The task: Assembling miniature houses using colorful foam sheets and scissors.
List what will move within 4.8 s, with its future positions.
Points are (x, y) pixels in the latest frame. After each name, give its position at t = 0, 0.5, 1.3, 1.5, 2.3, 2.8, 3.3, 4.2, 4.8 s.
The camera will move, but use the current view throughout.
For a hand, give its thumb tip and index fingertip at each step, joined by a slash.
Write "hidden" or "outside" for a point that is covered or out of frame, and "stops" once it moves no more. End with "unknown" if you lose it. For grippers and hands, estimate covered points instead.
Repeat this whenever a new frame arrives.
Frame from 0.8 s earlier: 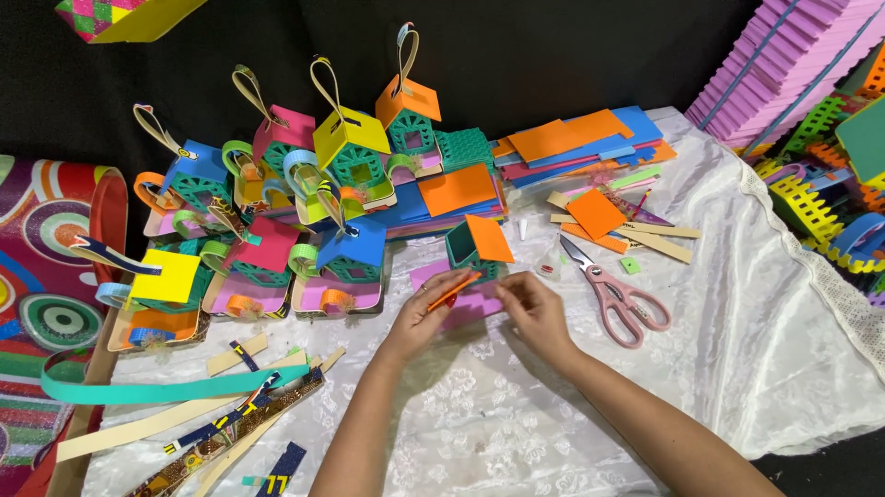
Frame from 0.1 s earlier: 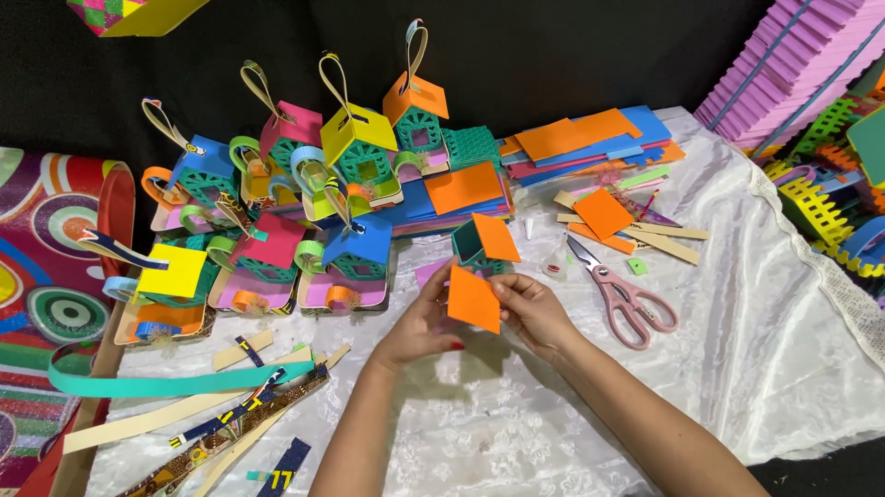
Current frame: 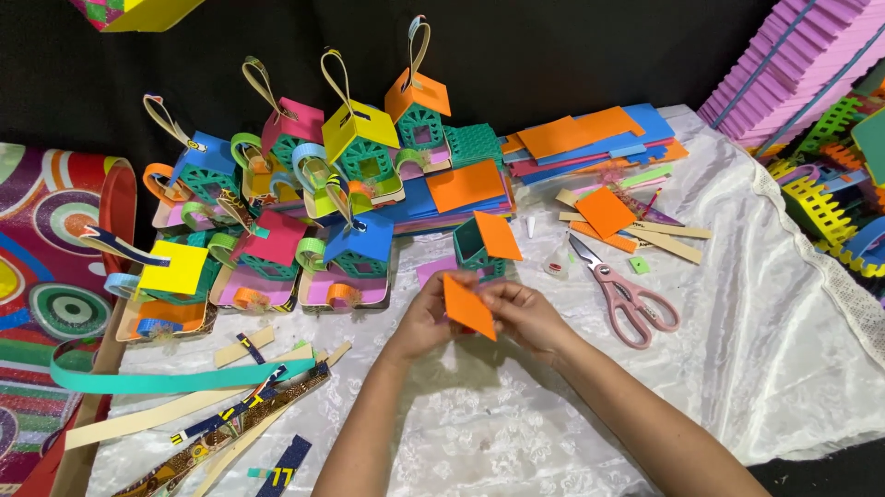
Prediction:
orange foam square: (469, 306) (467, 295) (457, 342) (468, 378) stops
green foam house with orange half roof and pink base: (481, 250) (481, 250) (481, 250) (481, 250) (472, 266) (476, 265) (478, 267) (479, 275) (478, 278)
small white glue bottle: (556, 261) (556, 261) (556, 261) (557, 258) (556, 254) (554, 253) (547, 256) (540, 240) hidden
left hand: (468, 329)/(466, 271) (426, 280)/(454, 278) (452, 350)/(464, 325) (470, 361)/(482, 347) (488, 292)/(426, 250) (478, 291)/(437, 232) (456, 266)/(446, 242) (449, 282)/(452, 263) (448, 282)/(456, 268)
right hand: (478, 293)/(477, 294) (479, 303)/(476, 290) (539, 274)/(570, 245) (546, 271)/(561, 255) (547, 260)/(552, 246) (544, 262)/(546, 246) (538, 263)/(540, 249) (544, 252)/(530, 233) (540, 228)/(524, 222)

